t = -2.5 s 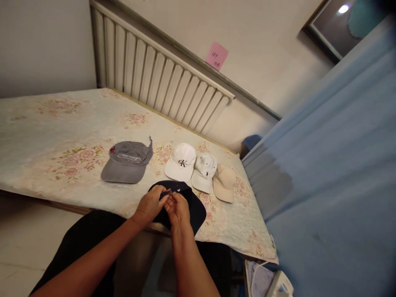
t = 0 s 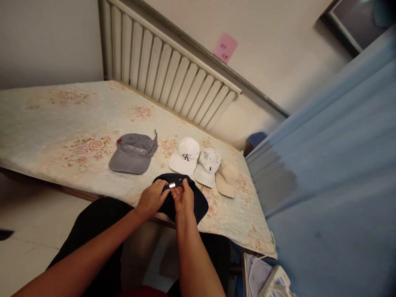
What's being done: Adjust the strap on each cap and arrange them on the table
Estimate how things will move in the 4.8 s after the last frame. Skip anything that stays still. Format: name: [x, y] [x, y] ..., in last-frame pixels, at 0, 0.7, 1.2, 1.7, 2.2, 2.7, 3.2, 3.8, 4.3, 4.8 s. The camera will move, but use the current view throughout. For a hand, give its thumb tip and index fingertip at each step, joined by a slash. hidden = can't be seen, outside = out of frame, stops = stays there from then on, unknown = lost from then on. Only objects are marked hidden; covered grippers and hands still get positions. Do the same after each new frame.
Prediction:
dark navy baseball cap: [181, 197] [182, 198] [187, 196] [204, 194] [193, 201] [193, 203] stops
left hand: [167, 189]/[168, 186] [169, 189]/[171, 185] [170, 194]/[168, 182] [184, 202]/[184, 201] [164, 211]/[164, 207] [176, 200]/[178, 195] [179, 202]/[179, 203] [182, 202]/[175, 202] stops
right hand: [185, 178]/[181, 181] [190, 180]/[186, 181] [210, 182]/[207, 181] [219, 186]/[215, 189] [199, 188]/[195, 192] [191, 192]/[188, 196] [187, 197]/[188, 198] [185, 202]/[185, 195] stops

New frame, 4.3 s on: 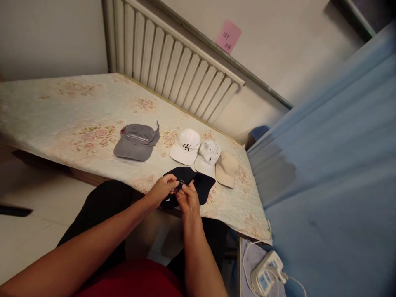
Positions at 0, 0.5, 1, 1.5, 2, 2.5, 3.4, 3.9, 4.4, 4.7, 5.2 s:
left hand: [180, 182]/[176, 184] [180, 182]/[175, 187] [179, 184]/[174, 188] [180, 182]/[175, 186] [178, 183]/[175, 185] [177, 183]/[175, 186] [179, 185]/[177, 183] [179, 185]/[177, 184] [178, 186]/[176, 187] [167, 191]/[167, 193] [166, 200]/[165, 195]
right hand: [182, 185]/[184, 178] [182, 186]/[185, 180] [182, 187]/[184, 180] [181, 187]/[183, 181] [182, 187]/[184, 182] [180, 186]/[182, 182] [180, 186]/[184, 186] [179, 187]/[182, 187] [180, 182]/[181, 187] [181, 182]/[182, 183] [180, 180]/[182, 181]

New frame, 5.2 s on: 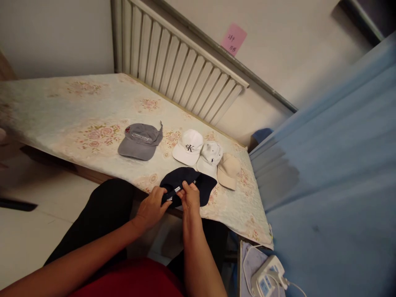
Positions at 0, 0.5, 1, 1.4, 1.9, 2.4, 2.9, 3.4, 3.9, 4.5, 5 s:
dark navy baseball cap: [187, 186] [188, 186] [188, 186] [188, 183] [190, 178] [190, 170] [188, 169] [187, 169] [187, 170] [187, 171] [187, 174]
left hand: [169, 200]/[167, 194] [169, 198]/[170, 196] [169, 200]/[170, 196] [171, 195]/[172, 192] [175, 184]/[177, 180] [177, 168]/[178, 166] [178, 166]/[177, 162] [180, 162]/[180, 159] stops
right hand: [183, 180]/[185, 181] [180, 181]/[182, 183] [181, 181]/[183, 184] [184, 177]/[185, 180] [190, 167]/[192, 171] [192, 160]/[194, 162] [190, 159]/[192, 161] [189, 159]/[189, 160] [186, 160]/[186, 161] [183, 162]/[181, 162] [169, 182]/[172, 174]

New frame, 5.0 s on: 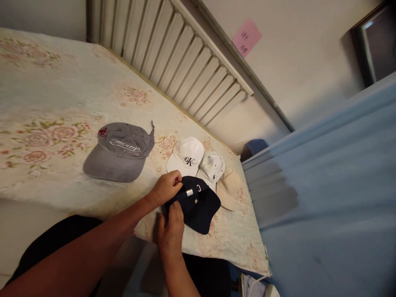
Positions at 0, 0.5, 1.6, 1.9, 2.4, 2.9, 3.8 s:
dark navy baseball cap: [191, 204] [191, 204] [180, 214] stops
left hand: [178, 183]/[179, 183] [182, 180]/[179, 182] [168, 193]/[174, 184] [167, 193]/[176, 186] [164, 194]/[172, 190] [165, 189]/[172, 187] [165, 190]/[172, 187]
right hand: [164, 215]/[169, 203] [174, 217]/[172, 204] [163, 230]/[159, 219] [158, 233]/[157, 219] [159, 234]/[154, 218] [155, 234]/[148, 232] [156, 209]/[151, 207]

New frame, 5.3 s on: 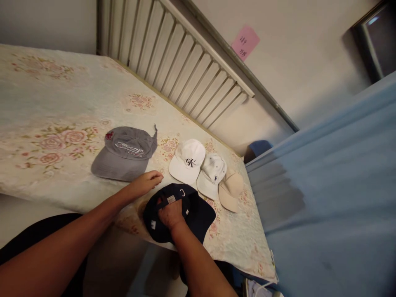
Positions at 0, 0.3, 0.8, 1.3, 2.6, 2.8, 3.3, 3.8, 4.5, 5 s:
left hand: [165, 178]/[164, 181] [169, 183]/[170, 186] [170, 185]/[170, 190] [169, 186]/[170, 191] [168, 185]/[170, 190] [169, 185]/[170, 190] [168, 186]/[170, 190] [169, 184]/[169, 190] [168, 184]/[166, 192] [167, 184]/[166, 191]

